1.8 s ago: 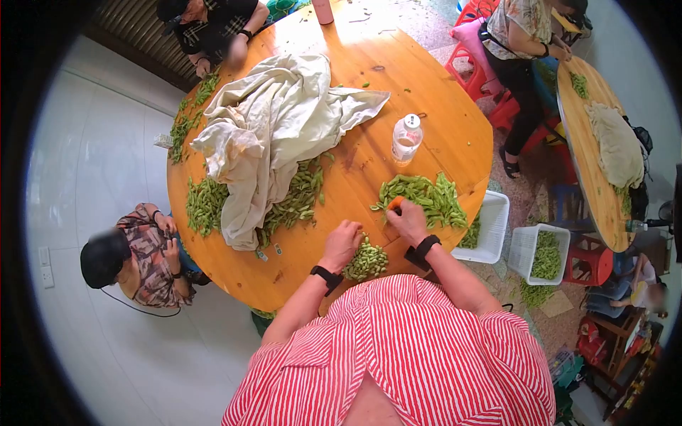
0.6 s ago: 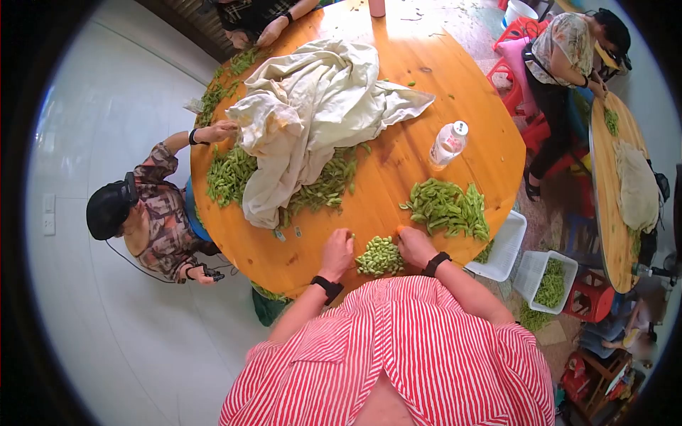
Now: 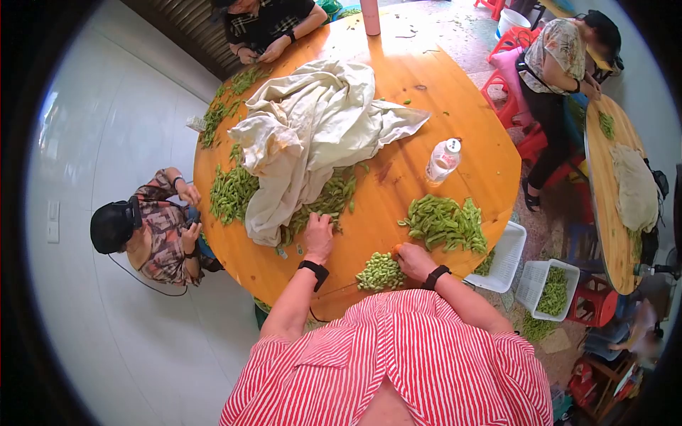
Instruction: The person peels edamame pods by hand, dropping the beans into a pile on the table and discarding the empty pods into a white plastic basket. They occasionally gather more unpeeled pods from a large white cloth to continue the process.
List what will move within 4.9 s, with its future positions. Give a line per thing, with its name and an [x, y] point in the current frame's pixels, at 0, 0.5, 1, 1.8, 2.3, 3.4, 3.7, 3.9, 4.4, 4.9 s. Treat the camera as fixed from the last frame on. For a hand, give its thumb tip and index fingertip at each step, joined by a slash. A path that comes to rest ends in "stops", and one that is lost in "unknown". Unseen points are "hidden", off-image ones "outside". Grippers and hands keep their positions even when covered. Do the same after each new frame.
orange and black peeling tool: [395, 250] [389, 237] [391, 243] stops
green edamame pod: [323, 216] [374, 244] [383, 253] stops
left hand: [332, 224]/[329, 219] [369, 245]/[372, 244] [380, 254]/[380, 252] [385, 258]/[380, 256] [378, 254]/[380, 259] [381, 256]/[381, 257] [380, 250]/[383, 256] [380, 251]/[383, 258] [381, 252]/[386, 257] [380, 261]/[377, 258]
right hand: [400, 255]/[399, 254] [390, 245]/[387, 238] [391, 251]/[391, 249] [391, 253]/[390, 250] [390, 258]/[389, 254] stops

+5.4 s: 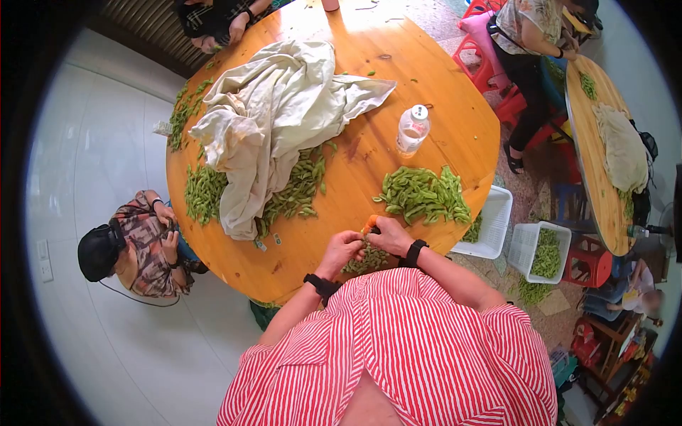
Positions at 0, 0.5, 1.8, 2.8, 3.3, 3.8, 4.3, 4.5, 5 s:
orange and black peeling tool: [371, 224] [408, 187] [374, 213] [374, 219] stops
green edamame pod: [363, 237] [402, 199] hidden hidden hidden hidden hidden hidden hidden
left hand: [362, 241]/[365, 239] [348, 245]/[348, 241] [362, 225]/[362, 227] [362, 232]/[361, 232] [363, 231]/[361, 228] [357, 228]/[364, 229] [358, 226]/[360, 226] [360, 227]/[360, 227] [362, 230]/[363, 225]
right hand: [370, 235]/[369, 232] [405, 199]/[405, 191] [372, 225]/[371, 217] [374, 230]/[371, 225] [372, 231]/[370, 229] [373, 229]/[371, 224] [369, 227]/[369, 222] [370, 229]/[369, 224] [370, 231]/[369, 233]

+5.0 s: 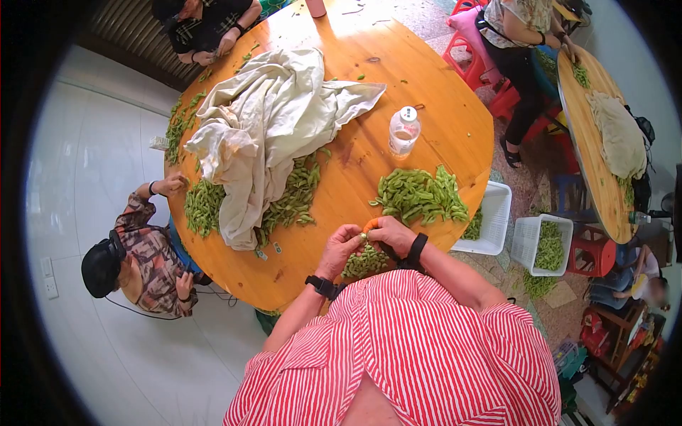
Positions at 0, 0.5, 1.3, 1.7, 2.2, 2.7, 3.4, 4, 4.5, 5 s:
orange and black peeling tool: [371, 225] [372, 226] [366, 232] [365, 236] [416, 184] [378, 213] [372, 221] [370, 220] [369, 223] [367, 225]
green edamame pod: [363, 235] [368, 235] [358, 241] [362, 241] [404, 195] hidden hidden hidden hidden hidden
green edamame pod: hidden hidden hidden hidden hidden hidden [311, 221] [358, 228] [361, 234] [357, 236]
left hand: [359, 235]/[361, 230] [363, 241]/[367, 233] [356, 238]/[360, 238] [360, 240]/[364, 241] [358, 259]/[358, 256] [307, 225]/[305, 219] [310, 220]/[307, 218] [354, 229]/[356, 226] [361, 237]/[357, 234] [352, 236]/[355, 234]
right hand: [367, 236]/[366, 237] [367, 234]/[368, 237] [362, 242]/[371, 240] [364, 245]/[372, 244] [406, 191]/[413, 186] [380, 221]/[375, 217] [372, 229]/[370, 226] [366, 232]/[364, 227] stops

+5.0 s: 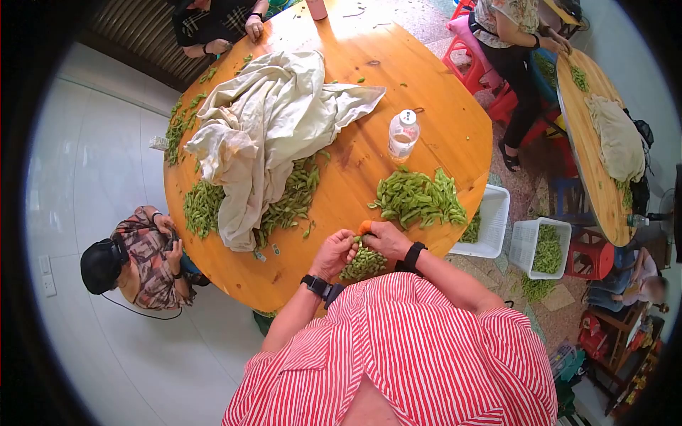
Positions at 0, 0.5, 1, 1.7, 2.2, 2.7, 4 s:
left hand: [351, 238]/[353, 236] [356, 234]/[357, 235] [350, 226]/[356, 228] [352, 230]/[356, 230] [360, 237]/[360, 231] [353, 223]/[357, 221] [355, 234]/[359, 236]

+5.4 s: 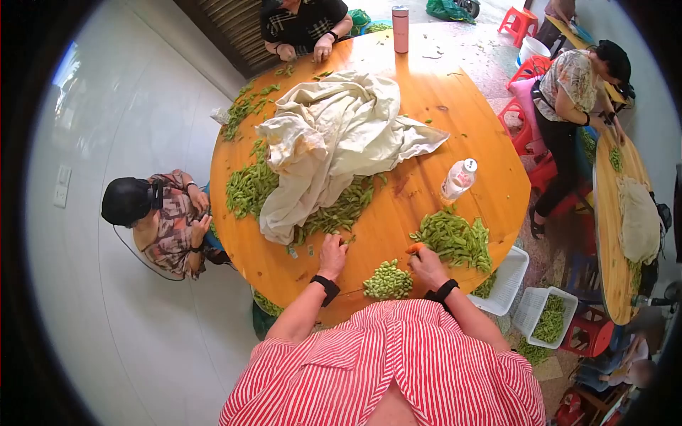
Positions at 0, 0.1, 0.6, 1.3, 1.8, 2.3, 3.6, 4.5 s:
orange and black peeling tool: [415, 249] [414, 250] [401, 249] [399, 254] [403, 252] [408, 246] [451, 222] [423, 238]
green edamame pod: [343, 240] [344, 242] [392, 258] [393, 262] [394, 259] [395, 252] hidden hidden
left hand: [345, 244]/[340, 242] [345, 245]/[341, 242] [389, 261]/[388, 259] [386, 261]/[386, 261] [392, 258]/[391, 257] [391, 246]/[394, 253] [369, 254]/[366, 247] [323, 173]/[315, 161]
right hand: [412, 256]/[409, 254] [410, 257]/[408, 254] [398, 258]/[397, 250] [397, 262]/[395, 258] [399, 258]/[399, 255] [397, 254]/[405, 251] [441, 236]/[445, 222] [421, 247]/[419, 237]

